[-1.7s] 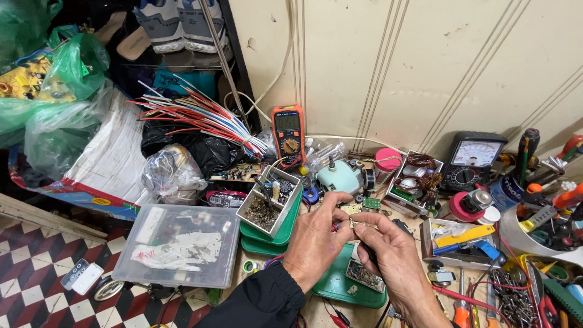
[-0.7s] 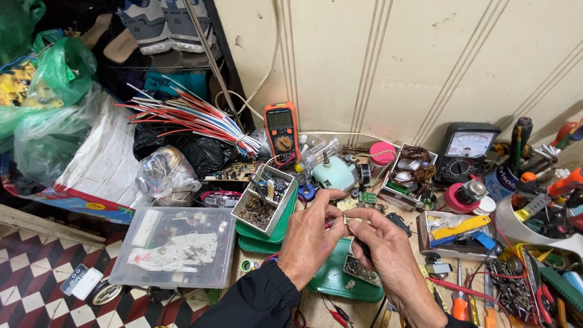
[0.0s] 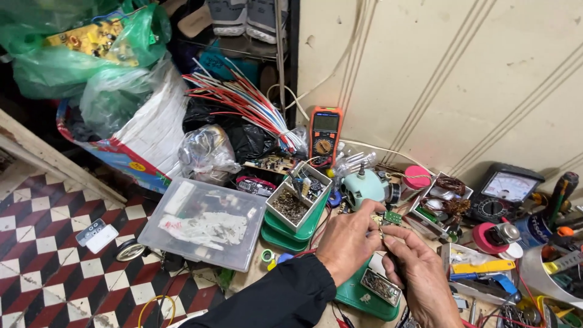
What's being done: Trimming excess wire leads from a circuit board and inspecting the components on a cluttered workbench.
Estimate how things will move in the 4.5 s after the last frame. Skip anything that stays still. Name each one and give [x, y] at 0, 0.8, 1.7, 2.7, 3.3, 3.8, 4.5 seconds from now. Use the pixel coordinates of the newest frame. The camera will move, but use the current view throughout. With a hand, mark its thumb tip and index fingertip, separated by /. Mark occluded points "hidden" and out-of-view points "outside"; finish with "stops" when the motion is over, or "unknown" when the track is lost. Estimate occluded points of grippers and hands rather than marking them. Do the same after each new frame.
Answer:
black multimeter probe: [394, 262] [389, 261] [384, 257] stops
left hand: [375, 235]/[380, 209] [364, 235]/[372, 212] stops

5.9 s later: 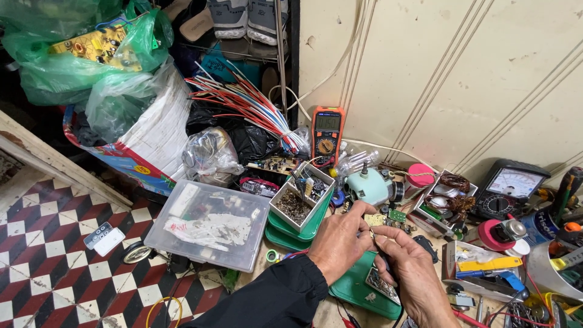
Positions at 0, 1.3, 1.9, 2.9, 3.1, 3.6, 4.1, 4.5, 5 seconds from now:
black multimeter probe: [383, 257] [384, 257] [384, 256] [383, 257] [383, 257] [383, 259] [385, 191] hidden hidden
left hand: [366, 237]/[372, 212] [365, 237]/[372, 212] [365, 237]/[372, 213] [364, 236]/[372, 212] [363, 236]/[371, 213] [364, 236]/[371, 212] [324, 217]/[329, 193] [297, 212]/[294, 190] [305, 215]/[301, 201]
right hand: [381, 240]/[373, 232] [382, 240]/[374, 234] [382, 240]/[373, 233] [381, 240]/[373, 233] [381, 240]/[373, 233] [381, 242]/[373, 234] [361, 192]/[366, 187] [339, 153]/[339, 150] [331, 149]/[337, 147]

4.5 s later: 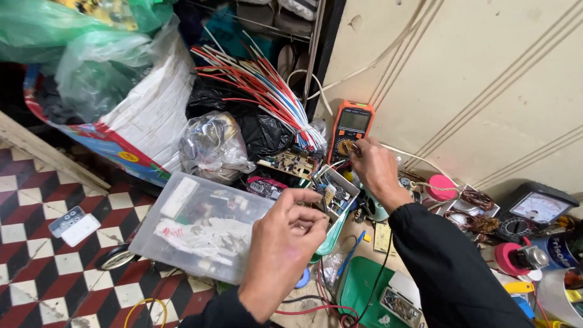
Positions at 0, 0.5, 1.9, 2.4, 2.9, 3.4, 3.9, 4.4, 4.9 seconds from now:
black multimeter probe: hidden hidden [430, 271] [413, 295] [416, 300] stops
red multimeter probe: hidden hidden [352, 237] [393, 265] [393, 266] stops
left hand: [320, 229]/[317, 201] [327, 232]/[322, 214] [368, 239]/[365, 229] [408, 264]/[413, 251] [401, 262]/[411, 243] [397, 263]/[410, 247] stops
right hand: [355, 155]/[355, 151] [345, 148]/[352, 147] [421, 231]/[407, 223] [417, 264]/[408, 249] [419, 266]/[409, 251] [414, 271]/[407, 255] stops

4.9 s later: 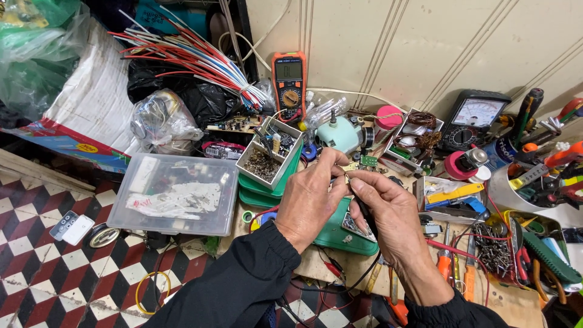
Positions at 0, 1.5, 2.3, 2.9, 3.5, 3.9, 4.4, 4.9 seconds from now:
right hand: [358, 185]/[350, 175] [356, 187]/[350, 176] [354, 188]/[345, 180] [353, 190]/[343, 183] [352, 189]/[342, 182] stops

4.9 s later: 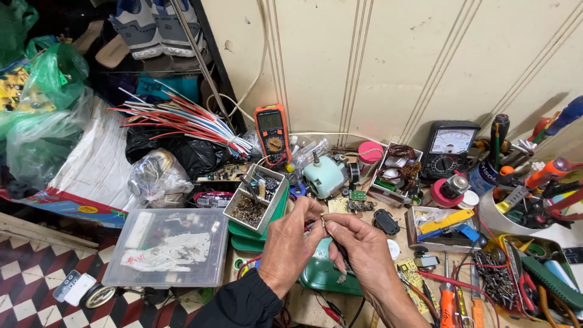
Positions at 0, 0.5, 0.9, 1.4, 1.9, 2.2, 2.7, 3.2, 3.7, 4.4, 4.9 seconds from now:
black multimeter probe: [341, 250] [339, 249] [340, 248] [340, 248] [341, 248] [340, 249] [341, 249] [347, 251] [308, 279] [258, 315] [250, 301]
red multimeter probe: hidden hidden hidden hidden hidden hidden hidden hidden [308, 306] [246, 262] [242, 261]
clear plastic parts box lid: [168, 247] [168, 247] [168, 247] [168, 247] [168, 247] [168, 247] [168, 247] [168, 247] [168, 247] [165, 249] [153, 252]
left hand: [319, 228]/[319, 212] [321, 229]/[319, 213] [323, 229]/[318, 214] [322, 228]/[319, 213] [319, 229]/[318, 213] [320, 229]/[318, 214] [318, 229]/[317, 214] [312, 222]/[311, 210] [297, 285]/[298, 275] [178, 283]/[191, 282] [162, 290]/[178, 284]
right hand: [332, 227]/[322, 220] [332, 227]/[322, 221] [332, 226]/[321, 220] [331, 226]/[321, 220] [332, 227]/[321, 221] [332, 227]/[321, 222] [333, 227]/[322, 222] [338, 225]/[328, 224] outside/[302, 317] [245, 267]/[239, 274] [242, 254]/[234, 264]

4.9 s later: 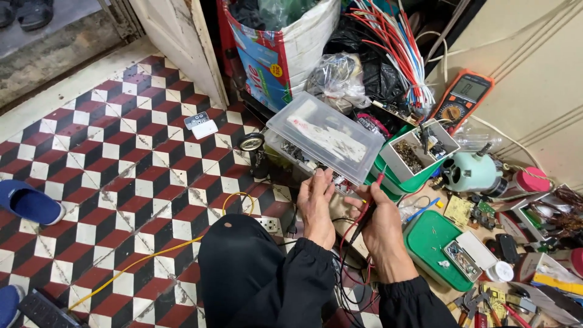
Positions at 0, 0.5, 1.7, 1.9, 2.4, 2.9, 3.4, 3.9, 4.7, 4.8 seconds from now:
black multimeter probe: [362, 223] [372, 212] hidden hidden [370, 292] outside stops
red multimeter probe: [373, 190] [384, 180] [373, 276] [369, 287] [375, 296] hidden hidden hidden hidden hidden
clear plastic parts box lid: [325, 137] [328, 130] [318, 143] [315, 142] [320, 144] stops
left hand: [318, 168]/[320, 173] [279, 145]/[280, 146] [310, 153]/[296, 160] [306, 153]/[285, 163] [308, 156]/[291, 165] [428, 229]/[425, 239] [425, 256]/[426, 246] [429, 253]/[428, 251] [425, 250]/[424, 248] [426, 249]/[425, 247]
right hand: [378, 185]/[364, 188] [394, 167]/[378, 170] [369, 281]/[369, 292] [371, 294]/[370, 306] [375, 307]/[384, 296] [567, 290]/[549, 296] [516, 298]/[518, 293] [517, 305]/[515, 290] [501, 306]/[501, 282] [501, 307]/[501, 282]

